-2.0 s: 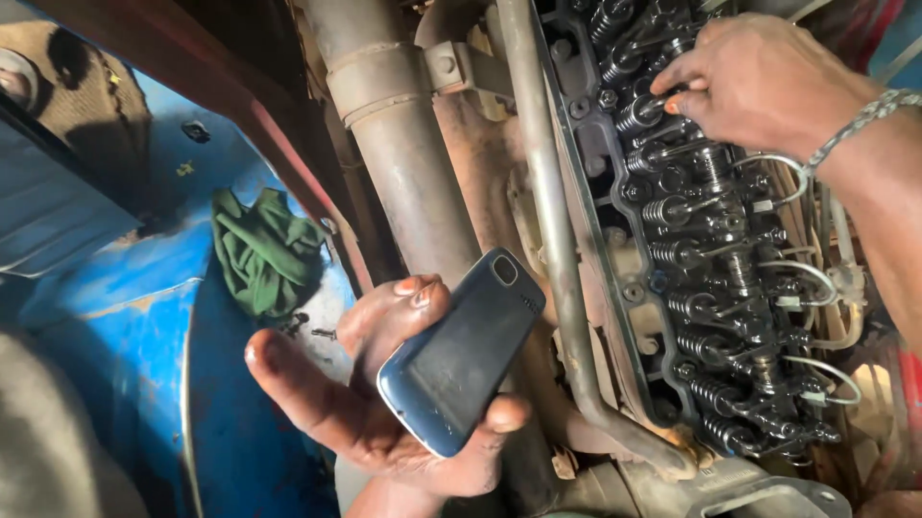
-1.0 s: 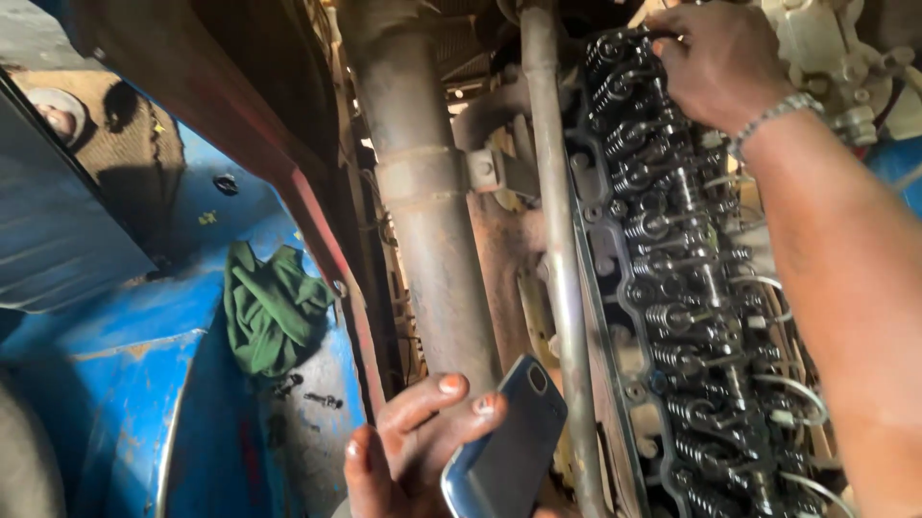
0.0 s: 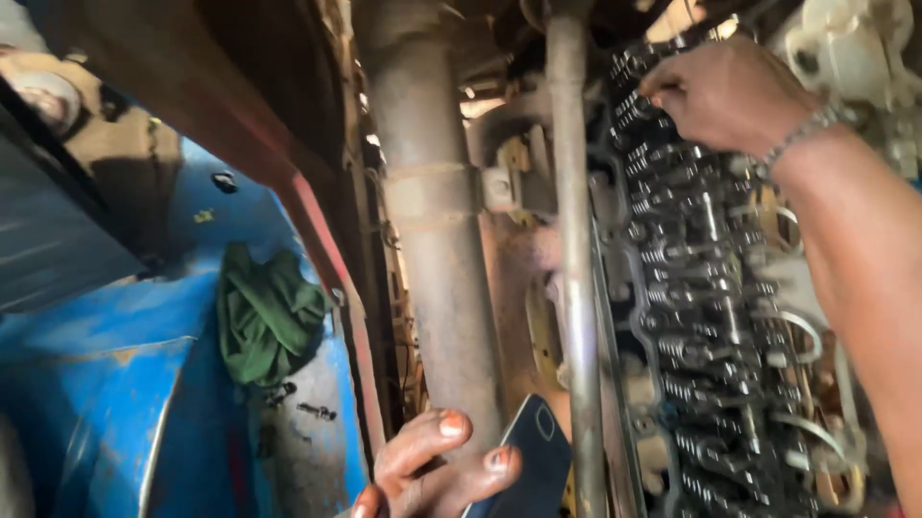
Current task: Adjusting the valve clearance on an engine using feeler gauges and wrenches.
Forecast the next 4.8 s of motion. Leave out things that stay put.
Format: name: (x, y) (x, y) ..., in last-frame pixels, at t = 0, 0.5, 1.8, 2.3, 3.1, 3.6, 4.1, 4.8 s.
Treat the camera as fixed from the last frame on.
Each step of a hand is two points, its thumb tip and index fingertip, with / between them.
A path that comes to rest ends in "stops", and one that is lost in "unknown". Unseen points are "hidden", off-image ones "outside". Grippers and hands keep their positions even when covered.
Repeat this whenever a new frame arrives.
blue mobile phone: (524, 468) (523, 470) (523, 505) outside outside outside outside outside
left hand: (466, 497)/(392, 467) (476, 516)/(382, 468) outside/(388, 449) outside/(405, 494) outside outside outside outside
right hand: (656, 89)/(651, 84) (651, 103)/(648, 100) (690, 227)/(686, 212) (694, 265)/(685, 253) (701, 340)/(689, 323) (704, 369)/(693, 345) (709, 417)/(691, 391) (710, 482)/(698, 442)

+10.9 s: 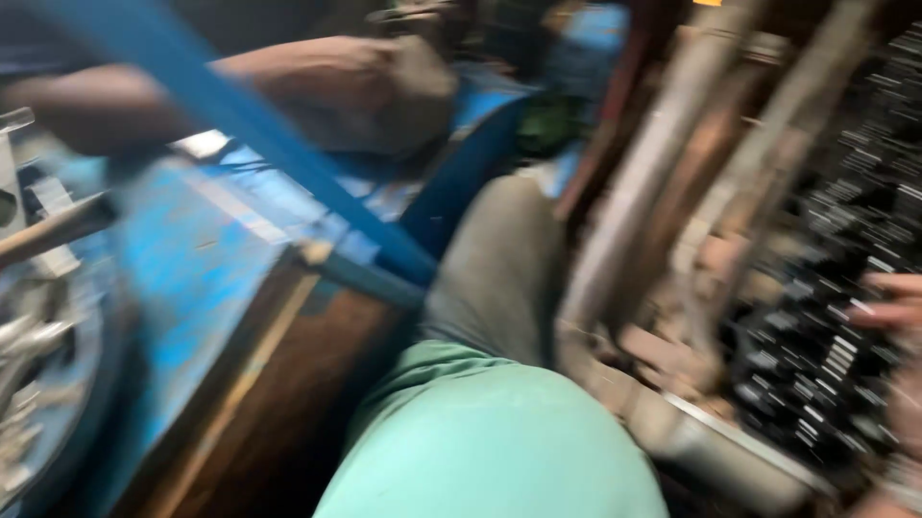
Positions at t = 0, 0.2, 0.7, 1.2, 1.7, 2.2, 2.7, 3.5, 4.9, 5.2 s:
steel feeler gauge set: hidden hidden outside outside outside (895, 440) (883, 471) outside (869, 447) (867, 483)
left hand: (354, 189)/(352, 168) (773, 348)/(789, 305) outside outside (900, 438)/(887, 434) (882, 444)/(868, 436) (876, 466)/(870, 458) (873, 479)/(906, 451) (863, 445)/(868, 463) (862, 489)/(853, 497)
right hand: (918, 328)/(828, 292) (909, 384)/(793, 351) outside outside outside (916, 439)/(918, 429) (885, 469)/(887, 450) (909, 488)/outside (916, 453)/(920, 449) (915, 500)/outside

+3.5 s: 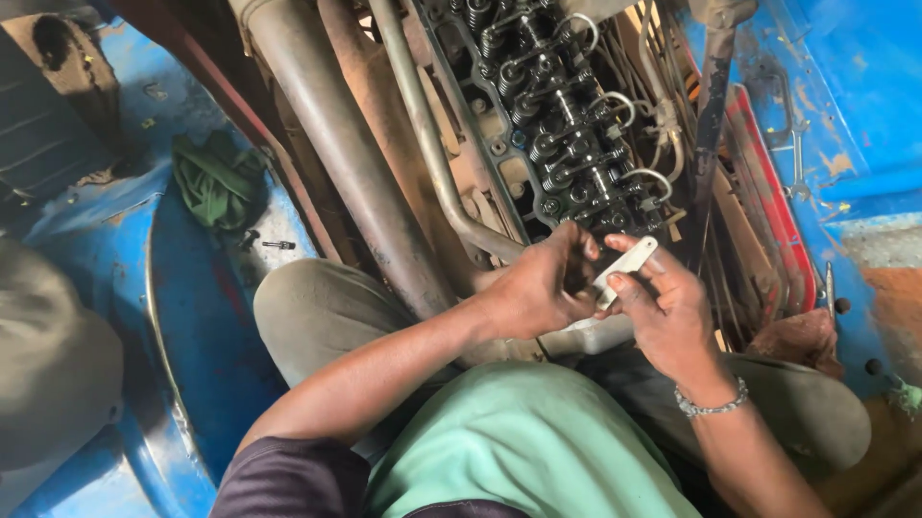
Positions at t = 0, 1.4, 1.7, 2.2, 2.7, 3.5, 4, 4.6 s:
steel feeler gauge set: (621, 270) (577, 262) (597, 285) (616, 301) (611, 305) (614, 316) stops
left hand: (598, 302)/(594, 259) (574, 266)/(586, 269) (599, 297)/(600, 303) (610, 315)/(616, 304) (606, 318)/(610, 314) (603, 328)/(604, 325) stops
right hand: (615, 278)/(611, 242) (598, 241)/(597, 237) (623, 269)/(629, 267) (648, 292)/(647, 289) (677, 264)/(660, 257) (643, 191)/(638, 167) (639, 198)/(632, 175) (639, 196)/(631, 175)

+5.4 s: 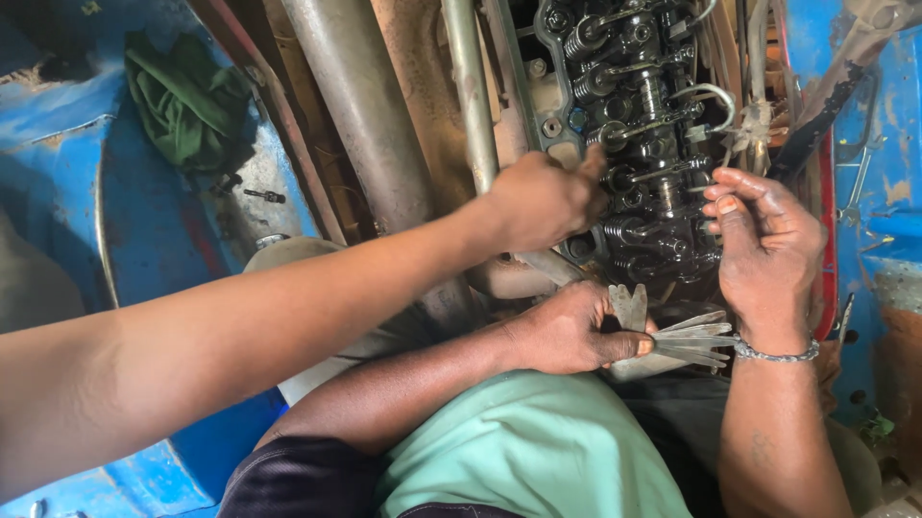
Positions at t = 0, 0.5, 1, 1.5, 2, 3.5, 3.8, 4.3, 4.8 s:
right hand: (722, 200)/(721, 175) (627, 148)/(617, 127) (628, 145)/(616, 127) (622, 156)/(624, 131) (658, 161)/(650, 122) (672, 105)/(640, 64) (680, 103)/(645, 65) (679, 149)/(646, 123) (695, 195)/(661, 165)

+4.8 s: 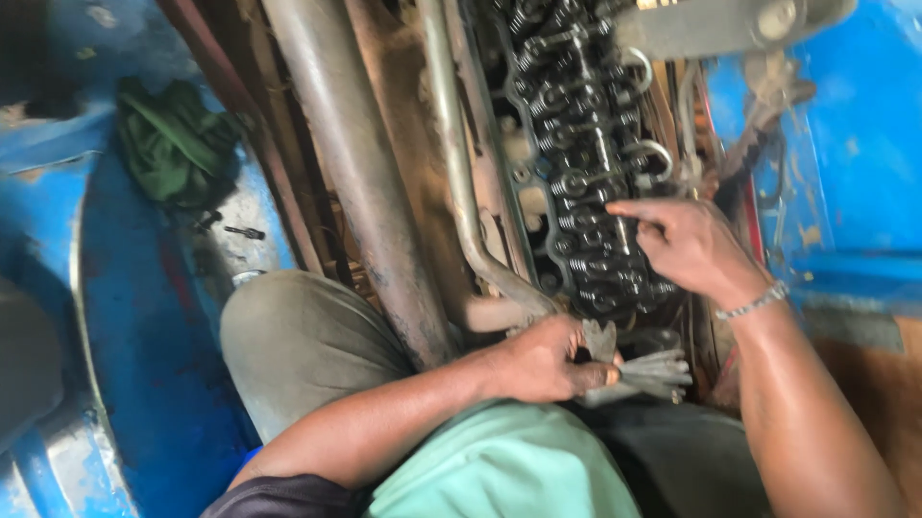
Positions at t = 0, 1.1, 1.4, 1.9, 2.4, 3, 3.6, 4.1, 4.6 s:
steel feeler gauge set: (627, 370) (639, 385) (613, 317) (631, 441) (621, 448) (617, 446) (614, 442) (617, 449) (613, 381)
left hand: (611, 379)/(611, 368) (617, 396)/(628, 393) (599, 323)/(607, 318) (608, 441)/(613, 433) (602, 458)/(605, 445) (599, 453)/(603, 441) (597, 450)/(600, 438) (595, 455)/(601, 443) (592, 383)/(601, 388)
right hand: (646, 229)/(615, 204) (650, 265)/(626, 241) (683, 328)/(669, 316) (668, 251)/(650, 233) (619, 222)/(604, 197) (610, 205)/(591, 175) (634, 283)/(611, 255) (610, 200)/(589, 171) (620, 214)/(616, 175)

